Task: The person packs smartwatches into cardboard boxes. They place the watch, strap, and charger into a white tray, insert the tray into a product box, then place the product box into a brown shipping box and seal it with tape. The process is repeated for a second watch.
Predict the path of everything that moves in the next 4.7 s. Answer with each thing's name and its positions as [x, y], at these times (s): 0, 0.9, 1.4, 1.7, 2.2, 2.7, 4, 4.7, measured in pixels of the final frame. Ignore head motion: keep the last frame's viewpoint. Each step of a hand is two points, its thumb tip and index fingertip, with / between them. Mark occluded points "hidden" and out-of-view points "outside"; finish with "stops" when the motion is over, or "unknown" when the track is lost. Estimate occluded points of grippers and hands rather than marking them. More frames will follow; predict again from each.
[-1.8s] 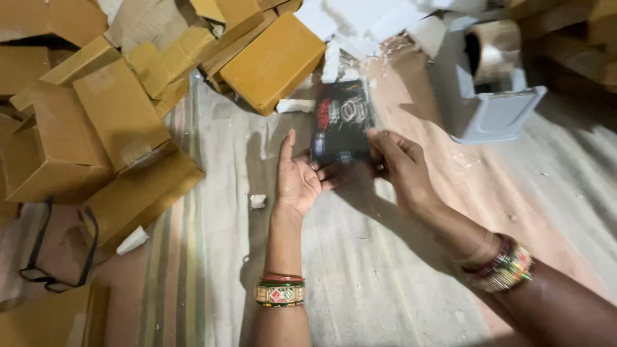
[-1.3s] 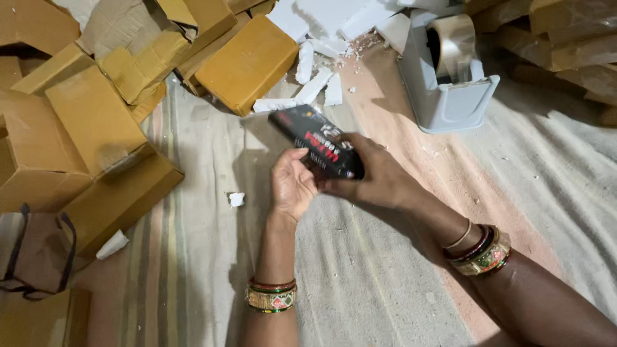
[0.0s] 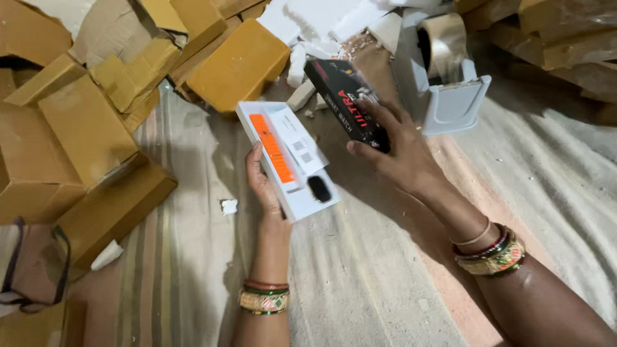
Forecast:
black smartwatch box lid: [347, 101] [378, 114] stops
white plastic tray: [287, 162] [242, 164] [287, 169] [297, 168] [308, 163] [221, 170] [255, 167] [251, 169]
orange strap with holes: [271, 147] [350, 164] [342, 161] [345, 120] [295, 166] [212, 180] [242, 174] [240, 176]
orange strap with buckle: hidden [332, 167] [332, 167] [331, 171] [329, 178] [327, 183] [236, 169] [232, 169]
smartwatch body: [319, 188] [312, 211] stops
white paper leaflet: [297, 140] [310, 142] stops
left hand: [255, 148]/[280, 129] [207, 165]/[236, 124] [256, 156]/[283, 127] [269, 160]/[289, 132] [272, 152]/[305, 132] [169, 170]/[194, 133] [197, 164]/[238, 125] [198, 163]/[229, 128]
right hand: [349, 146]/[356, 106] [346, 181]/[357, 171] [356, 178]/[364, 154] [365, 145]/[365, 138] [318, 185]/[321, 180] [325, 198]/[314, 179] [337, 158]/[329, 150] [334, 184]/[343, 175]

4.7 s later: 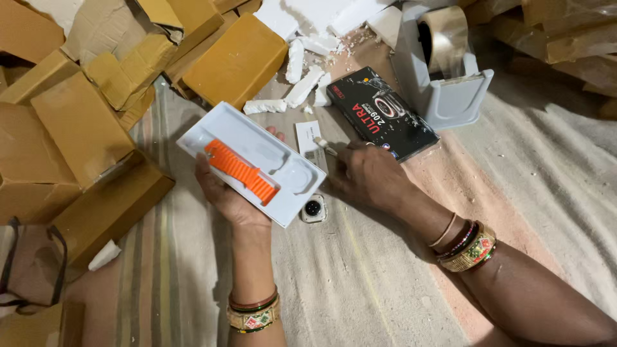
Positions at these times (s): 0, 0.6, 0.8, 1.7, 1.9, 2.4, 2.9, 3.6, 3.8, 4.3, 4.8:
white plastic tray: [252, 164] [303, 168] [299, 169] [248, 164] [248, 163] [261, 164] [254, 165] [258, 163] [259, 164] [264, 163] [270, 163]
orange strap with holes: [241, 172] [296, 174] [292, 175] [240, 175] [240, 173] [252, 173] [245, 176] [250, 173] [250, 173] [254, 174] [264, 173]
orange strap with buckle: [232, 164] [289, 162] [285, 166] [232, 170] [232, 168] [245, 168] [238, 170] [242, 167] [243, 167] [247, 167] [256, 166]
white charging cable: [328, 149] [317, 153] [305, 142] [247, 149] [249, 148] [262, 148] [255, 150] [260, 148] [262, 147] [267, 147] [274, 147]
smartwatch body: [312, 207] hidden hidden [316, 206] [339, 163] [328, 159] [318, 155] [346, 132] [366, 124] [346, 146] [325, 169]
left hand: [197, 157]/[230, 122] [300, 175]/[299, 161] [282, 156]/[287, 145] [195, 161]/[226, 124] [197, 159]/[225, 122] [213, 155]/[244, 121] [207, 157]/[235, 123] [213, 154]/[238, 121] [215, 155]/[242, 120] [219, 152]/[245, 120] [232, 151]/[259, 123]
right hand: [336, 179]/[346, 171] [329, 165]/[326, 148] [326, 166]/[319, 147] [320, 222]/[310, 194] [328, 178]/[329, 162] [376, 108]/[346, 132] [333, 165]/[323, 134] [354, 117]/[327, 126] [405, 84]/[348, 108] [349, 129]/[333, 117] [322, 162]/[316, 144]

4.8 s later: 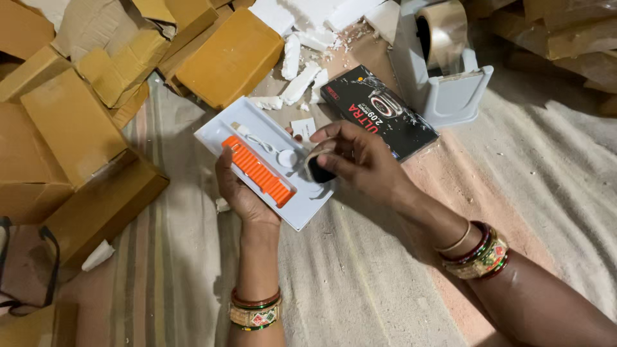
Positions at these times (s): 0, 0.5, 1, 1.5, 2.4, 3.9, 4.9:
black smartwatch box lid: [379, 112] [379, 112] [379, 112] [379, 112] [309, 126] [315, 162] [408, 61]
white plastic tray: [265, 162] [248, 164] [220, 168] [278, 168] [280, 165] hidden hidden
orange strap with holes: [258, 172] [235, 174] [212, 178] [273, 174] [273, 170] hidden hidden
orange strap with buckle: [251, 165] [228, 168] [205, 174] [267, 168] [266, 163] hidden hidden
white charging cable: [267, 147] [251, 148] [223, 154] hidden hidden hidden hidden
smartwatch body: [321, 168] [293, 178] [269, 172] hidden hidden hidden hidden
white paper leaflet: [304, 130] [304, 130] [299, 138] [271, 151] [284, 154] hidden hidden
brown shipping box: [108, 207] [108, 207] [108, 207] [108, 207] [108, 207] [108, 207] [244, 77]
left hand: [225, 150]/[254, 120] [200, 156]/[234, 120] [170, 164]/[194, 130] [237, 150]/[260, 128] [224, 152]/[257, 123] [260, 138]/[280, 139] [263, 138]/[279, 154]
right hand: [318, 160]/[312, 142] [316, 160]/[314, 149] [305, 167]/[292, 154] [307, 188]/[286, 159] [319, 172]/[338, 119] [327, 148]/[322, 145] [427, 64]/[414, 57]

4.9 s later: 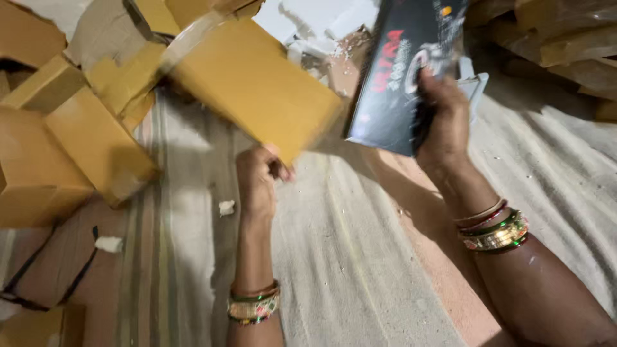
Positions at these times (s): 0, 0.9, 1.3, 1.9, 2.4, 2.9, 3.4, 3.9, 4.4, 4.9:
black smartwatch box lid: [405, 72] [387, 81] [483, 30] [505, 67] [499, 36] [435, 56] [329, 114] [333, 117] [346, 134] [329, 134]
brown shipping box: [253, 87] [322, 179] [315, 152] [363, 132] [366, 141] [361, 152] [325, 158] [349, 162] [355, 168] [347, 173]
left hand: [268, 144]/[284, 159] [307, 157]/[299, 143] [303, 136]/[239, 113] [351, 154]/[356, 124] [359, 156]/[344, 127] [351, 164]/[332, 127] [310, 151]/[255, 124] [318, 157]/[265, 131] [331, 167]/[280, 136] [317, 160]/[279, 139]
right hand: [424, 74]/[411, 68] [412, 84]/[391, 83] [500, 50]/[461, 38] [503, 74]/[475, 51] [512, 56]/[454, 29] [422, 94]/[422, 57] [372, 122]/[401, 52] [381, 125]/[374, 104] [400, 122]/[379, 88] [373, 130]/[393, 66]

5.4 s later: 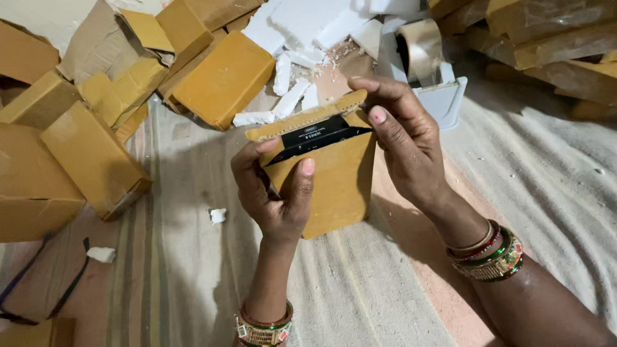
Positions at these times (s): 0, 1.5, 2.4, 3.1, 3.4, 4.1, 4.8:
clear tape strip: hidden hidden hidden [436, 79] [438, 78] [449, 73] [434, 100]
left hand: [307, 164]/[270, 146] [283, 161]/[274, 154] [319, 166]/[288, 152] [313, 163]/[280, 151] [314, 163]/[280, 150] [317, 158]/[283, 146] [317, 158]/[283, 145]
right hand: [378, 114]/[360, 91] [354, 136]/[346, 127] [343, 156]/[339, 131] [430, 67]/[447, 81] [431, 69]/[443, 80] [471, 71]/[469, 73] [443, 103]/[446, 109]

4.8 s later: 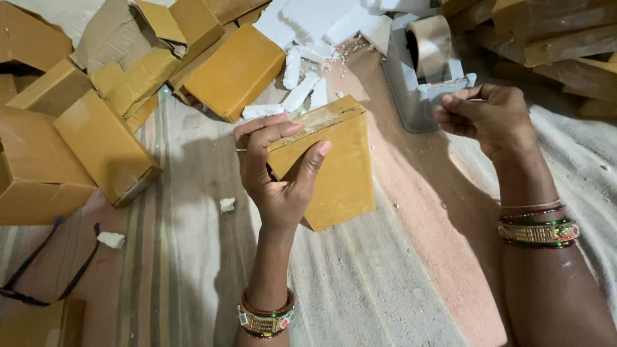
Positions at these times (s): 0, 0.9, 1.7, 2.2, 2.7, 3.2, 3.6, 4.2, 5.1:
brown shipping box: [328, 166] [323, 166] [324, 166] [325, 166] [341, 170] [363, 170] [349, 174] stops
clear tape strip: [443, 91] [448, 95] [457, 89] [448, 101] [349, 154] [375, 138] [341, 147] [355, 143] [350, 142]
left hand: [327, 143]/[294, 128] [321, 144]/[289, 129] [320, 143]/[286, 128] [322, 145]/[289, 130] [361, 183]/[335, 134] [371, 156]/[355, 143] [317, 140]/[316, 146] [345, 149]/[336, 142] [358, 156]/[333, 135]
right hand: [453, 94]/[455, 100] [453, 100]/[457, 103] [457, 97]/[468, 99] [450, 103]/[452, 102] [369, 160]/[372, 148] [386, 149]/[408, 95] [381, 174]/[374, 150] [369, 151]/[367, 135] [370, 144]/[368, 131]

